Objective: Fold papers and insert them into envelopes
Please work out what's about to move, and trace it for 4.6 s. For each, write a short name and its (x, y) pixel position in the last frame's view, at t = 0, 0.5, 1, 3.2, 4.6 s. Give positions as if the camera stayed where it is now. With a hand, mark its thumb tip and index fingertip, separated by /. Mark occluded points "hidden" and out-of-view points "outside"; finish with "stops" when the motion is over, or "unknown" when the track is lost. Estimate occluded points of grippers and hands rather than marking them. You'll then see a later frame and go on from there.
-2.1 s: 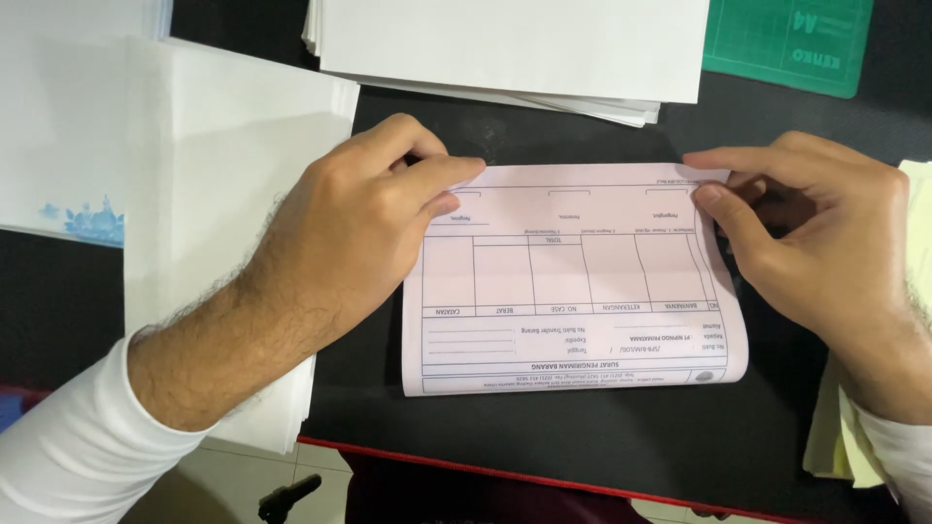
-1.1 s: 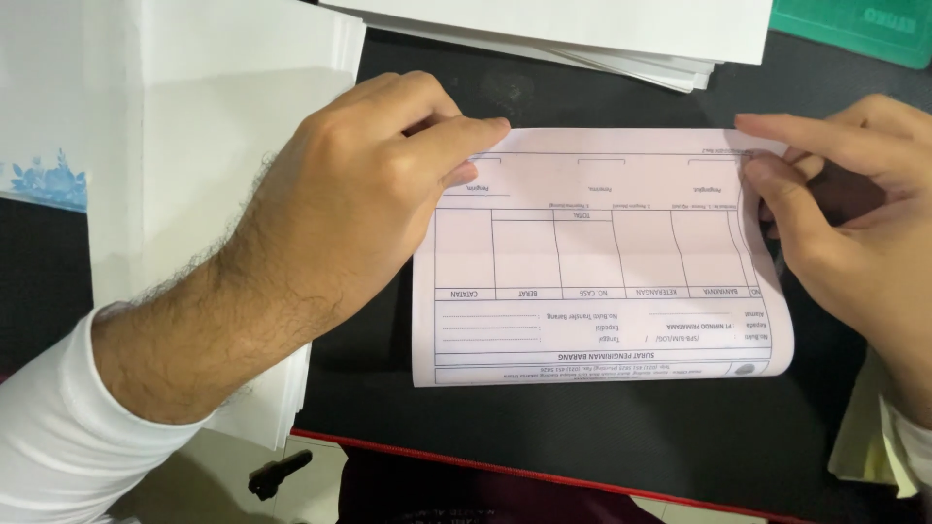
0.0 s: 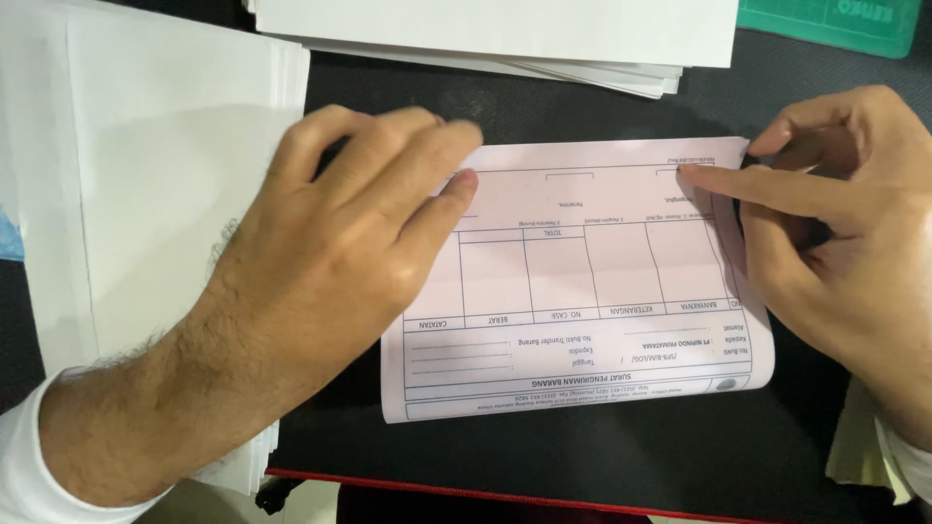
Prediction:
pink printed paper form: (575, 279) (565, 258) (556, 257) (551, 254) (549, 264)
left hand: (441, 165)/(456, 180) (442, 277)/(466, 193) (437, 253)/(464, 190) (446, 297)/(465, 221) (450, 354)/(503, 269)
right hand: (743, 170)/(696, 164) (694, 247)/(686, 168) (644, 339)/(652, 175) (655, 353)/(661, 187) (547, 331)/(659, 225)

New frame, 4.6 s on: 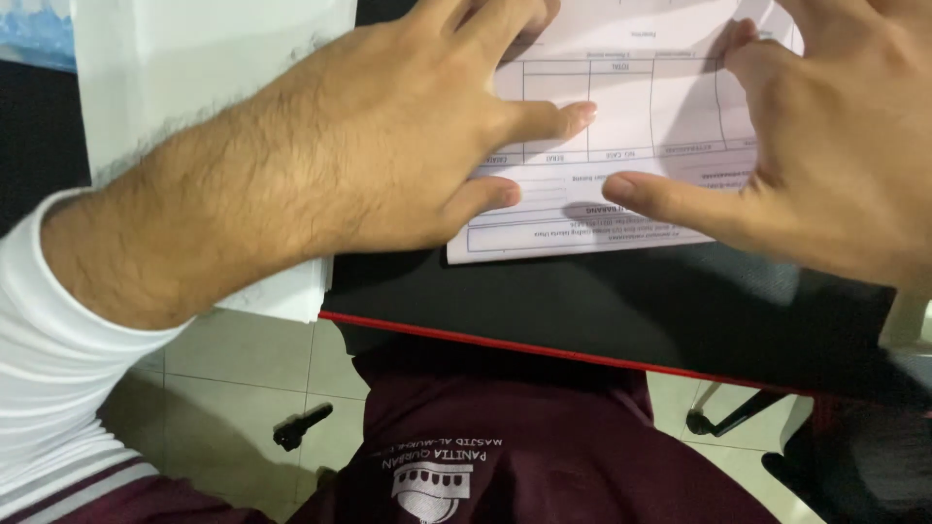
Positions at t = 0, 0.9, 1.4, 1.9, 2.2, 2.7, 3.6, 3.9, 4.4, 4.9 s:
pink printed paper form: (629, 109) (616, 100) (609, 109) (618, 100) (632, 86) (627, 109) (622, 100) stops
left hand: (519, 203)/(583, 110) (460, 250)/(559, 94) (448, 255)/(546, 99) (445, 264)/(565, 75) (440, 252)/(562, 67) (440, 260)/(538, 81) (448, 272)/(570, 84) (518, 179)/(536, 4) (486, 117)/outside (498, 118)/outside
right hand: (617, 189)/(744, 80) (614, 239)/(752, 158) (753, 232)/(737, 10) (786, 219)/(757, 42) (690, 223)/(715, 13) (483, 238)/(582, 133) (767, 173)/(817, 109) (741, 107)/outside (737, 94)/outside (734, 79)/outside

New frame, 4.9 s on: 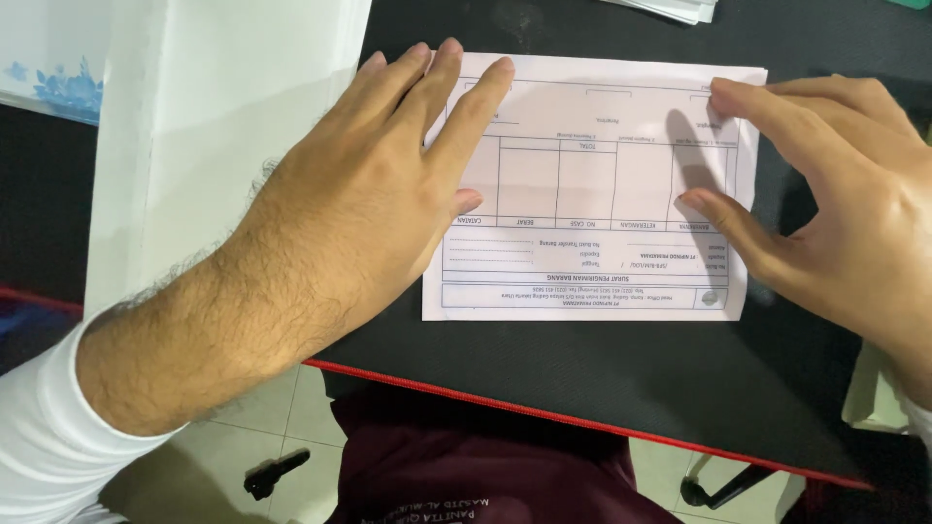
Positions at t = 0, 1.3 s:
left hand: (476, 203)/(496, 71) (369, 193)/(437, 237)

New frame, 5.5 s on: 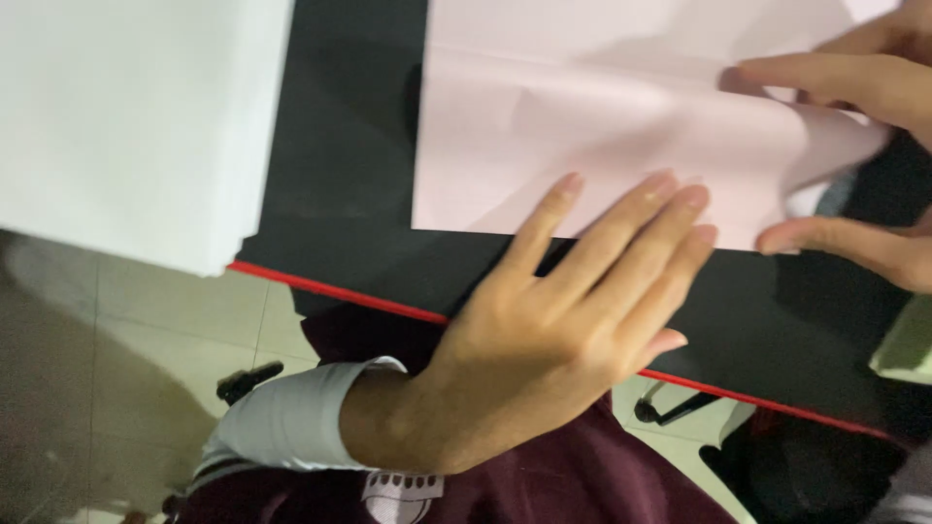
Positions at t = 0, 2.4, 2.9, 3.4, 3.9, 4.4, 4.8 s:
pink printed paper form: (619, 102) (626, 96) (620, 88) (660, 109) (660, 112) (660, 119) (655, 123)
left hand: (679, 329)/(705, 223) (680, 345)/(675, 223) (676, 333)/(674, 208) (667, 337)/(663, 219) (667, 378)/(675, 251) (685, 383)/(666, 230) (674, 372)/(667, 239)

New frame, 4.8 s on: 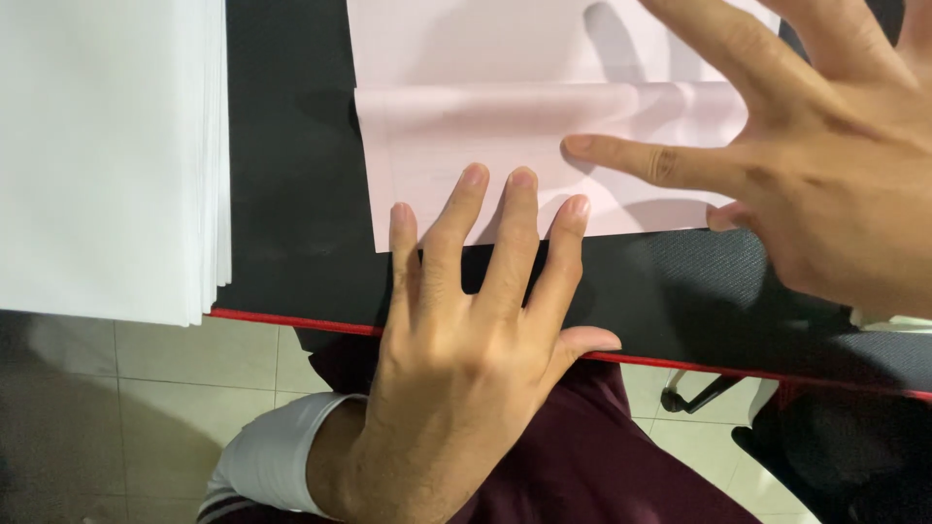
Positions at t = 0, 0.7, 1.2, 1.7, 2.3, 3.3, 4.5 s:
pink printed paper form: (553, 102) (566, 86) (561, 80) (563, 91) (565, 81) (562, 82) (565, 73)
left hand: (620, 339)/(572, 208) (620, 329)/(572, 203) (605, 335)/(577, 209) (621, 333)/(581, 209) (553, 232)/(567, 174) (474, 218)/(509, 152) (354, 262)/(428, 137)
right hand: (705, 192)/(574, 127) (729, 211)/(657, 63) (716, 211)/(771, 73) (752, 221)/(809, 53) (644, 196)/(670, 167) (646, 195)/(588, 100) (512, 237)/(436, 103)

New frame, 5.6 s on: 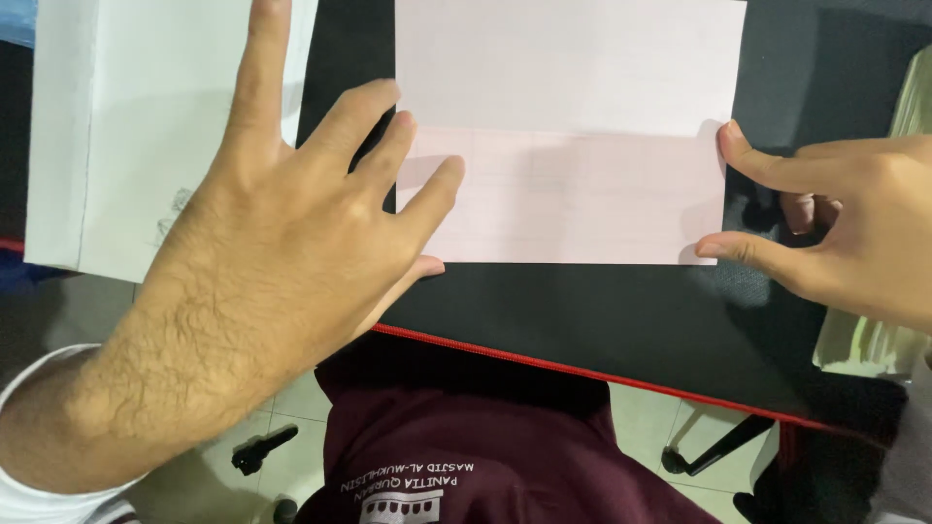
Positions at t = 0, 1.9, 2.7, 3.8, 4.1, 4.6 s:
pink printed paper form: (564, 131) (553, 170) (532, 150) (524, 150) (523, 156) (520, 159)
left hand: (435, 266)/(434, 160) (404, 173)/(437, 142) (559, 196)/(583, 179) (555, 165)/(561, 125) (541, 151)/(542, 131) (535, 155)/(527, 132)
right hand: (702, 248)/(719, 143) (686, 258)/(709, 163) (630, 246)/(653, 126) (621, 198)/(642, 91) (614, 195)/(628, 85) (610, 193)/(625, 80)

